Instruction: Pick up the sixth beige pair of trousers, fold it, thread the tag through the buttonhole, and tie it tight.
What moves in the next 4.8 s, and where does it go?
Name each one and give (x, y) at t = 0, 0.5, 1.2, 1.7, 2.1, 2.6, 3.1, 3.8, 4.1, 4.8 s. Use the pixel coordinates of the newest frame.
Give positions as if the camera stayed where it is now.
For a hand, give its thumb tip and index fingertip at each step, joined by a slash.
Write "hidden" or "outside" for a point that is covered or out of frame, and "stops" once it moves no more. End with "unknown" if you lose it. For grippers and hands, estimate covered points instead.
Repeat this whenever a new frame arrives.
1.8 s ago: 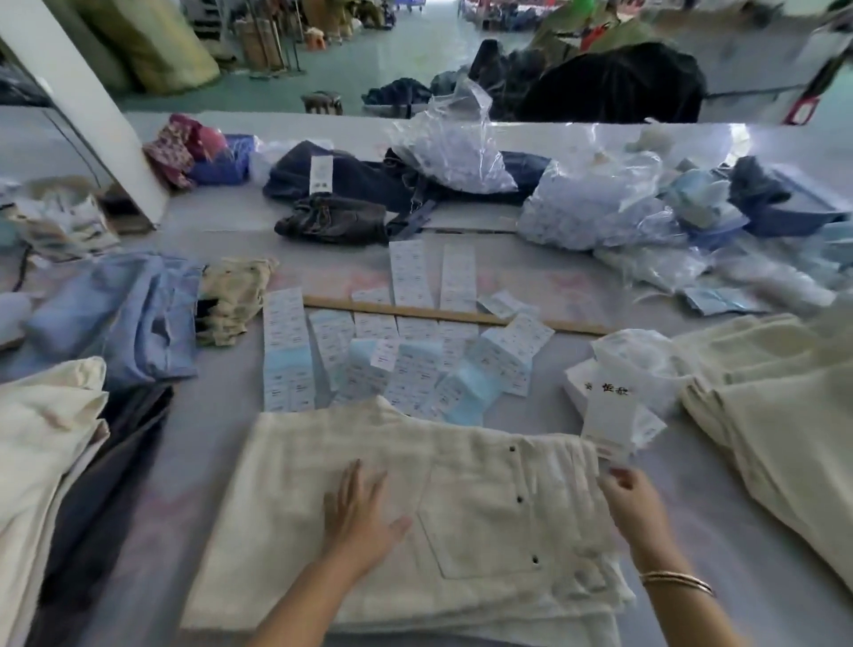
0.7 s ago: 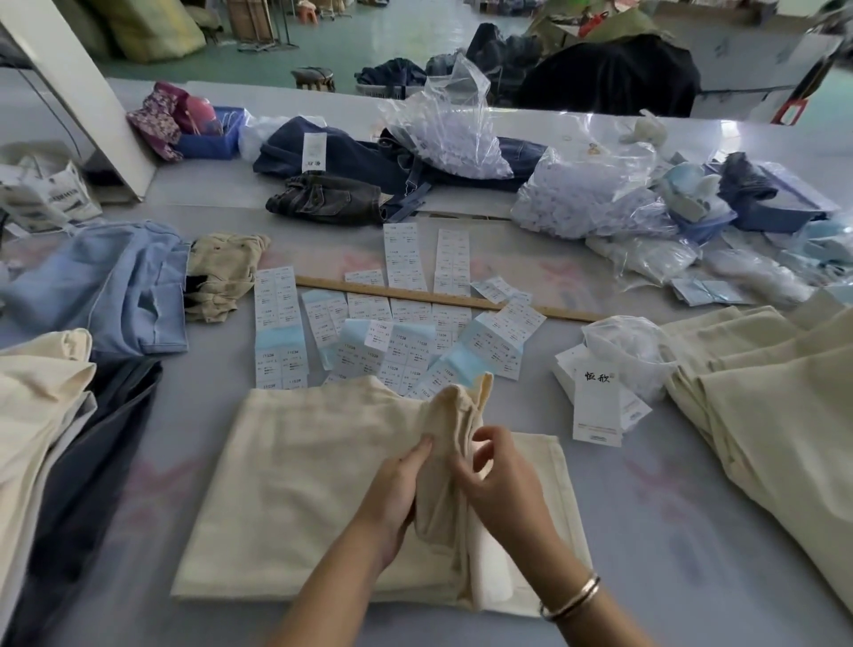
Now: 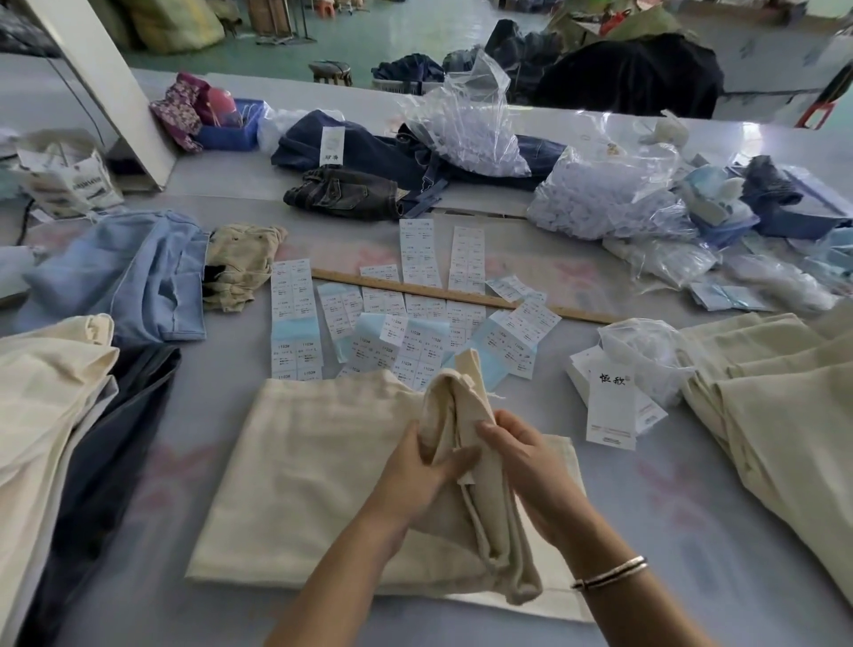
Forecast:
beige trousers: (386, 487) (387, 486) (387, 485) (383, 486) (395, 489) (395, 504) (394, 497) stops
white hang tag: (612, 406) (612, 406) (612, 406) (612, 406) (612, 406) (611, 391) (623, 384) stops
left hand: (479, 446)/(460, 425) (465, 449)/(471, 428) (421, 444)/(422, 414) (389, 445)/(401, 417) (501, 472)/(503, 432) (470, 513)/(461, 441) (469, 516)/(459, 443) (469, 516)/(459, 443) (468, 516)/(458, 444) (538, 445)/(534, 416)
right hand: (473, 422)/(461, 429) (451, 464)/(462, 429) (493, 448)/(491, 408) (475, 447)/(468, 401) (547, 469)/(533, 437) (603, 443)/(599, 409) (647, 444)/(640, 435) (633, 417)/(643, 427) (627, 416)/(642, 421) (617, 427)/(636, 430)

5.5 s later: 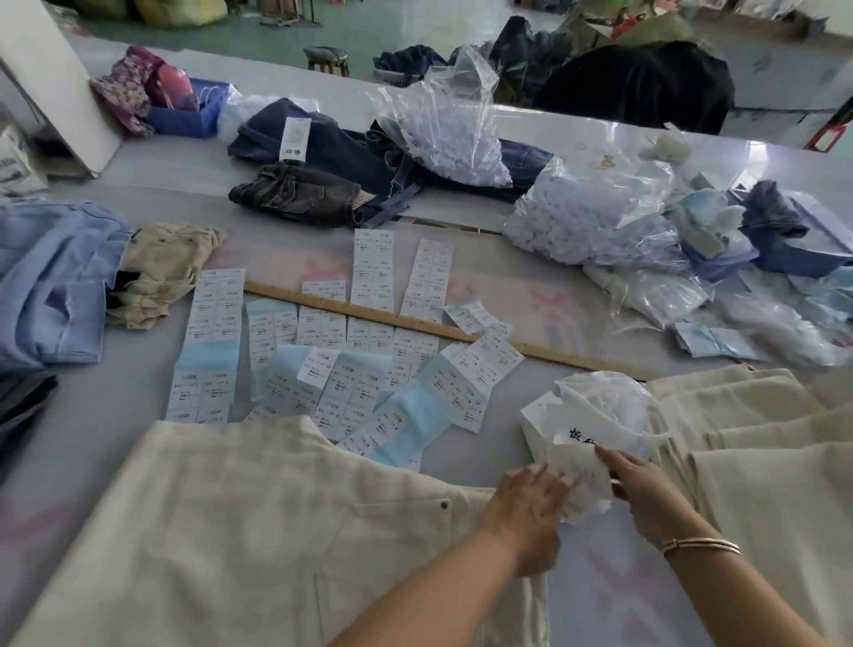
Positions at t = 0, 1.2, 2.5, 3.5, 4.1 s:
white hang tag: (581, 470) (223, 438) (223, 434) (279, 454) (382, 530)
blue-backed sticker sheet: (271, 341) (268, 333) (257, 330) (239, 342) (239, 342)
left hand: (549, 518)/(569, 466) (265, 419)/(270, 390) (263, 417)/(268, 402) (278, 409)/(331, 415) (389, 486)/(422, 492)
right hand: (593, 449)/(586, 457) (266, 363)/(272, 366) (266, 351)/(275, 360) (308, 446)/(301, 430) (421, 596)/(404, 577)

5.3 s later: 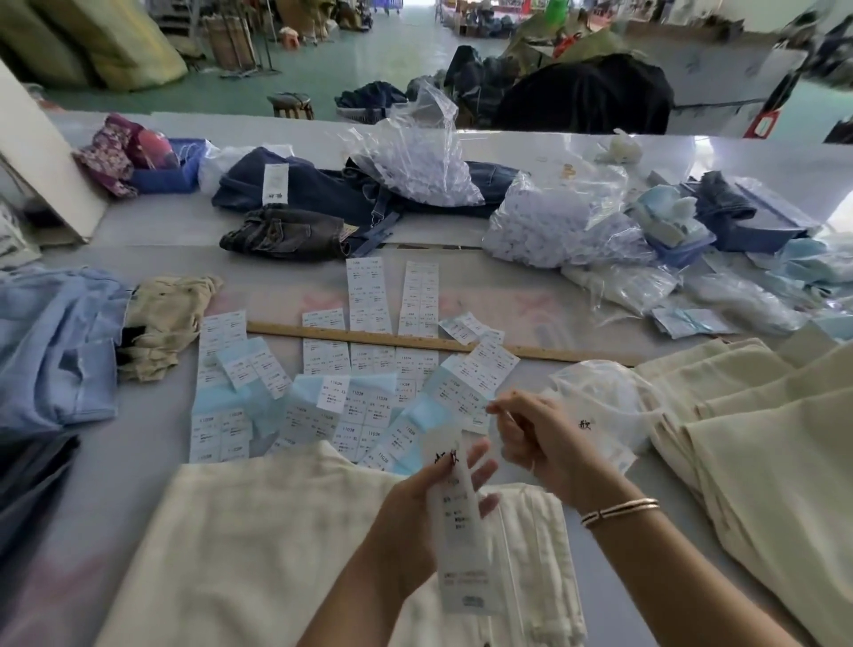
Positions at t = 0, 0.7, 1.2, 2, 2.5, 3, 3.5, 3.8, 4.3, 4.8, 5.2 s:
white hang tag: (460, 523) (400, 541) (446, 520) (458, 534) (387, 542) (393, 553) (399, 556) (391, 588) (417, 605) (459, 628) (532, 624)
thin white tag string: (513, 424) (512, 464) (520, 446) (532, 420) (439, 474) (436, 482) (446, 448) (435, 490) (449, 506) (473, 538) (560, 548)
left hand: (466, 459)/(488, 452) (409, 491)/(423, 497) (441, 467)/(468, 465) (466, 470)/(483, 474) (393, 477)/(419, 479) (406, 487)/(424, 499) (410, 510)/(419, 513) (409, 503)/(422, 507) (438, 514)/(444, 519) (477, 537)/(467, 551) (521, 606)/(530, 593)
right hand: (490, 406)/(493, 415) (496, 438)/(494, 457) (442, 494)/(433, 512) (533, 404)/(507, 401) (438, 453)/(410, 467) (434, 482)/(420, 500) (468, 437)/(442, 439) (442, 489)/(438, 473) (444, 518)/(430, 533) (474, 535)/(465, 558) (552, 500)/(543, 505)

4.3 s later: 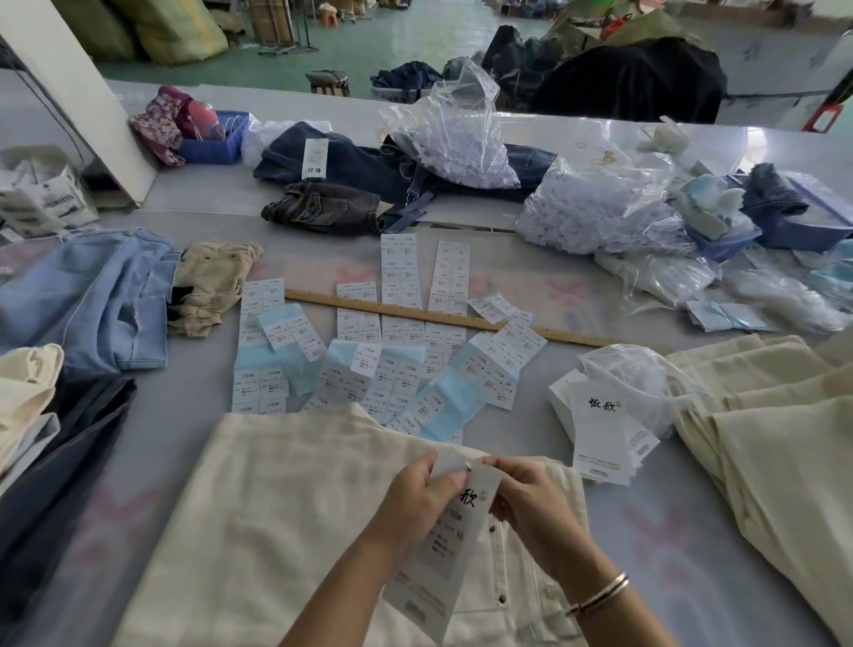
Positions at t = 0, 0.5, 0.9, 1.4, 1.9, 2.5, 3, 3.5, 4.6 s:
white hang tag: (444, 547) (480, 574) (547, 580) (734, 544) outside outside outside outside (602, 634)
thin white tag string: (477, 463) (497, 496) (580, 514) (733, 493) (564, 575) (558, 577) (553, 568) (550, 565) (577, 554)
left hand: (467, 468)/(472, 475) (501, 495)/(490, 509) (539, 563)/(547, 553) (567, 586)/(553, 561) (559, 573)/(552, 571) (551, 560)/(546, 563) (550, 585)/(555, 559) (532, 563)/(543, 549) (541, 521)/(549, 526)
right hand: (471, 474)/(458, 485) (497, 493)/(489, 513) (574, 469)/(566, 473) (729, 479)/(720, 493) (559, 587)/(562, 606) (555, 580)/(553, 591) (555, 577)/(545, 563) (555, 570)/(551, 563) (610, 564)/(590, 520)

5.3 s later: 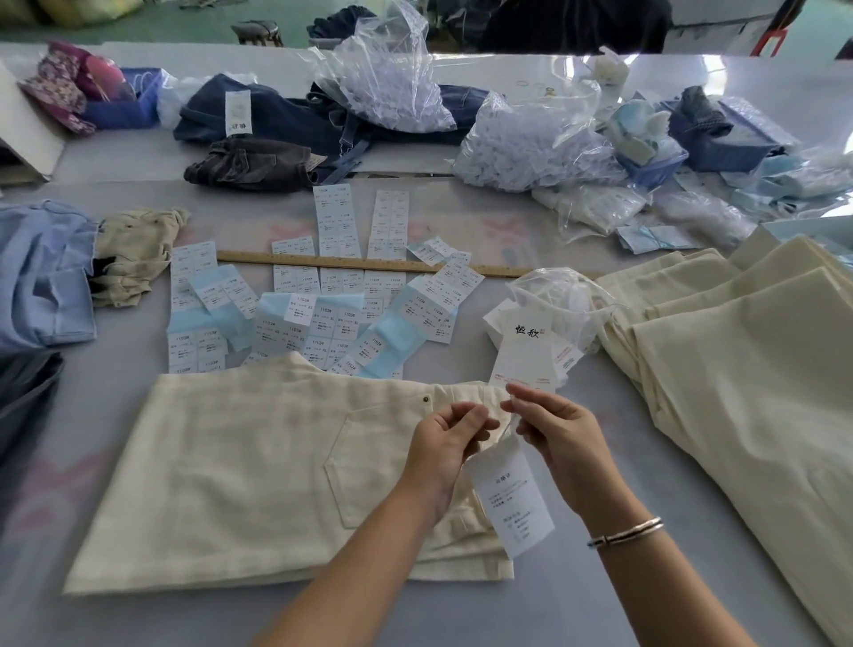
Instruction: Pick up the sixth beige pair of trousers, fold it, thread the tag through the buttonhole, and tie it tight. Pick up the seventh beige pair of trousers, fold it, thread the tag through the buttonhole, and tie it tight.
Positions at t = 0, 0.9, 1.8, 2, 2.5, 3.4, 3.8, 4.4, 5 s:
beige trousers: (307, 474) (307, 474) (307, 474) (307, 474) (345, 474) (496, 414) (643, 357) stops
white hang tag: (510, 496) (511, 503) (517, 517) (520, 526) (530, 520) hidden hidden hidden hidden
left hand: (486, 411)/(488, 414) (491, 423)/(475, 417) (507, 418)/(483, 421) (500, 420)/(478, 419) (137, 484)/(89, 497) (472, 363)/(524, 341) (359, 347)/(370, 349) (5, 370)/(15, 361) outside
right hand: (511, 405)/(504, 389) (497, 419)/(486, 415) (497, 427)/(493, 429) (496, 431)/(485, 434) (537, 425)/(531, 406) unknown

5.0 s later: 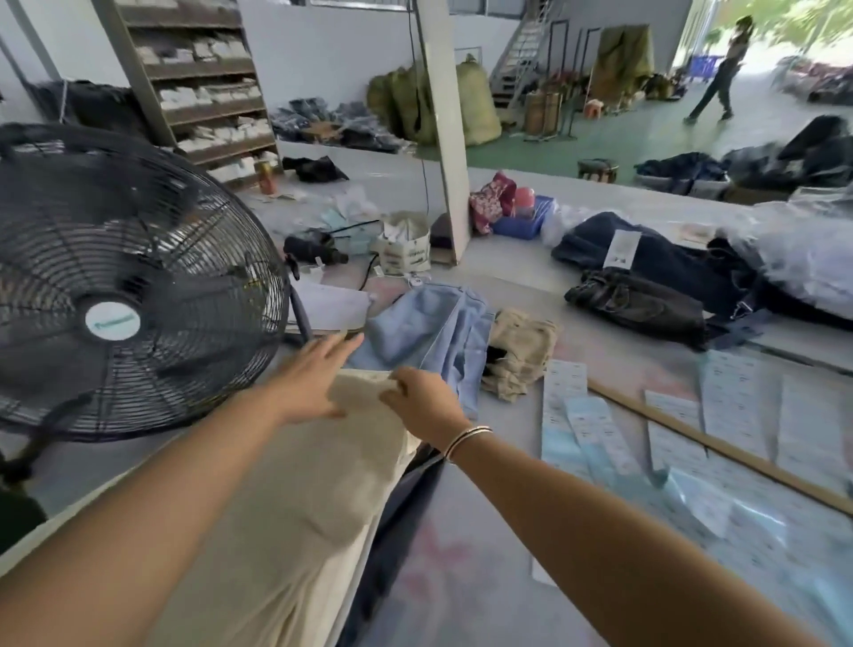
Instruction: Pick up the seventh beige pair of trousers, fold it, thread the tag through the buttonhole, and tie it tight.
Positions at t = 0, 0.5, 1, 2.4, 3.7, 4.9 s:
beige trousers: (280, 514) outside outside outside outside outside

